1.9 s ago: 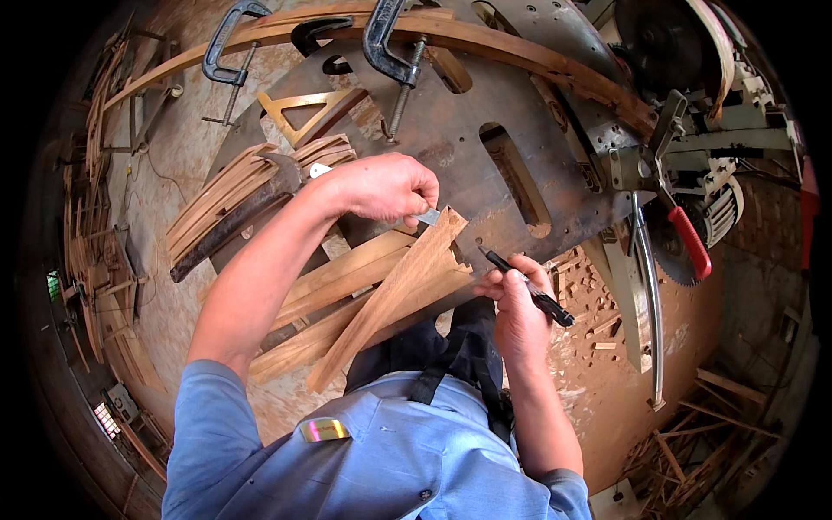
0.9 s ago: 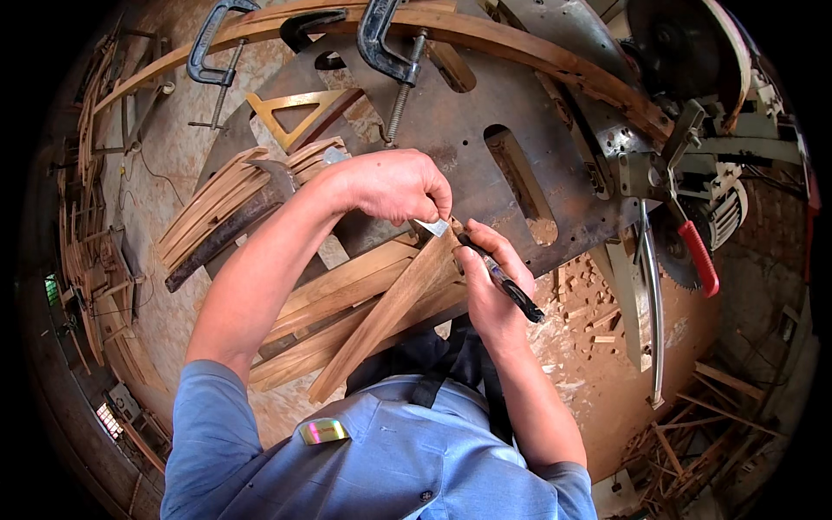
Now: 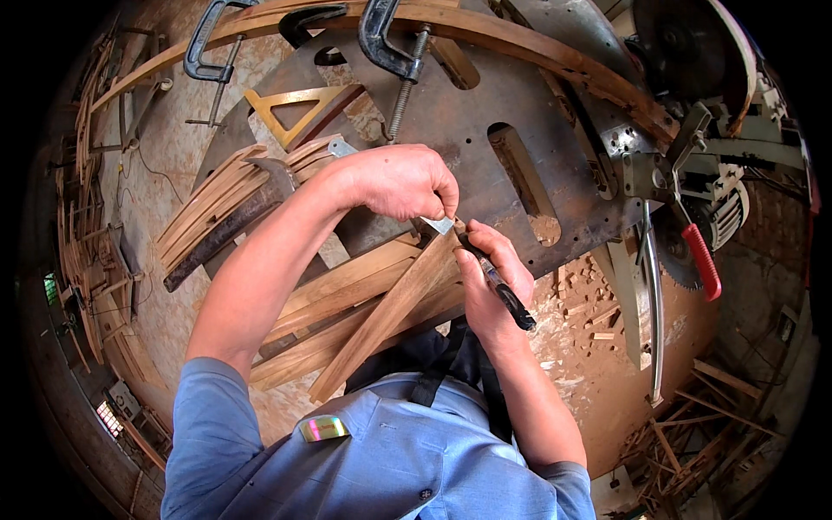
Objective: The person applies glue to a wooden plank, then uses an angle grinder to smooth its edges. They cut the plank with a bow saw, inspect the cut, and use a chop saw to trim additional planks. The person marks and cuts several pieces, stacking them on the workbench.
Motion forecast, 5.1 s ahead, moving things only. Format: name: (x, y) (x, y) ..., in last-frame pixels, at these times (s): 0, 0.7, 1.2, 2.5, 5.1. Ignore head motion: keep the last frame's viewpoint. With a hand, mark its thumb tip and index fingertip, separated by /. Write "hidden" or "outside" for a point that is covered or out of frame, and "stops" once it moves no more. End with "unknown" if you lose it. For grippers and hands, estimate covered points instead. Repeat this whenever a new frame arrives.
notched wooden plank: (387, 309) (388, 309) (383, 322) (379, 284) (553, 16)
small steel ruler: (390, 187) (384, 197) hidden (481, 164) (481, 164)
black marker pen: (497, 281) (493, 284) (490, 205) (473, 160) hidden
left hand: (438, 215)/(441, 218) (430, 225)/(436, 225) (448, 161)/(464, 144) (385, 301)/(387, 264) (549, 45)/(551, 23)
right hand: (456, 257)/(470, 237) (455, 259)/(465, 242) (450, 234)/(444, 225) (606, 286)/(605, 276) unknown

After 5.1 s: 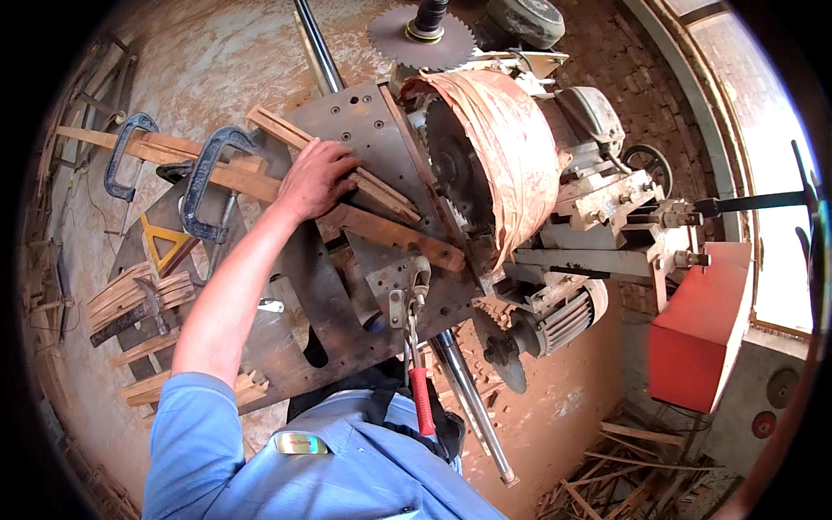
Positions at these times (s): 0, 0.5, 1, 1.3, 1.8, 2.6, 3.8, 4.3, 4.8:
notched wooden plank: (335, 165) (337, 164) (329, 162) (333, 161) (331, 165) (333, 163) (335, 153) (345, 156) (353, 154)
left hand: (350, 183)/(355, 160) (351, 184)/(357, 161) (361, 188)/(366, 168) (360, 185)/(366, 164) (353, 184)/(359, 164) (358, 183)/(363, 162) (373, 169)/(369, 145) (376, 170)/(373, 147) (377, 169)/(375, 148)

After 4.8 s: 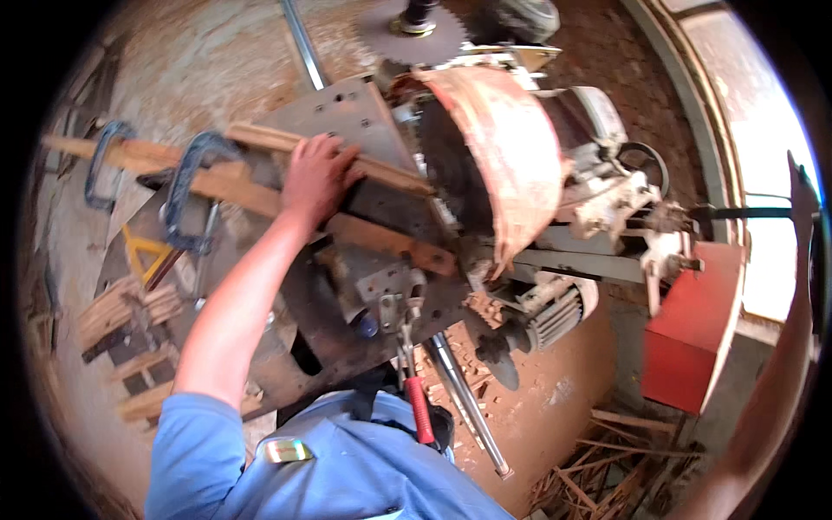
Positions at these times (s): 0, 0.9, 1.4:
dark T-handle wrench: (754, 212) (749, 204) (741, 198)
left hand: (357, 170)/(354, 148) (348, 175)/(344, 150) (341, 176)/(340, 153)
right hand: (785, 179)/(790, 157) (783, 211)/(789, 177) (783, 162)/(783, 170)

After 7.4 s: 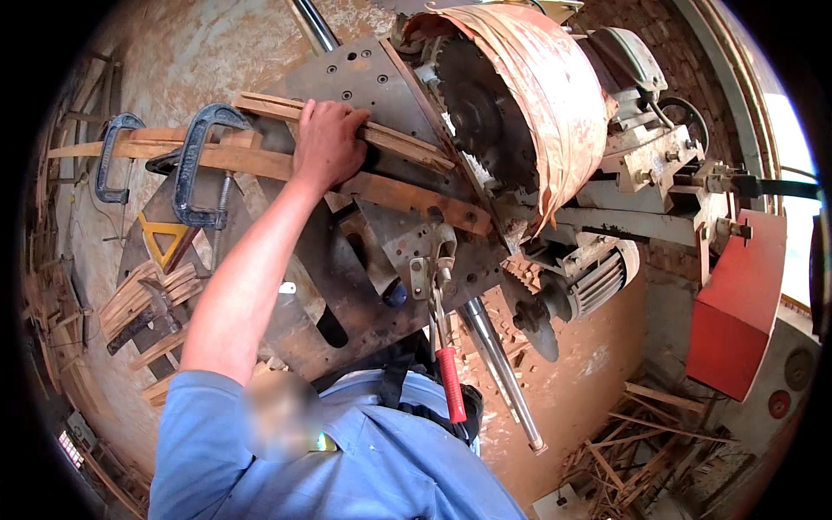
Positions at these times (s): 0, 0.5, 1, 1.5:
notched wooden plank: (348, 129) (342, 124) (331, 120) (322, 114)
dark T-handle wrench: hidden hidden (797, 158) (612, 66)
left hand: (353, 136)/(365, 113) (349, 134)/(360, 113) (338, 127)/(349, 109) (328, 124)/(338, 100)

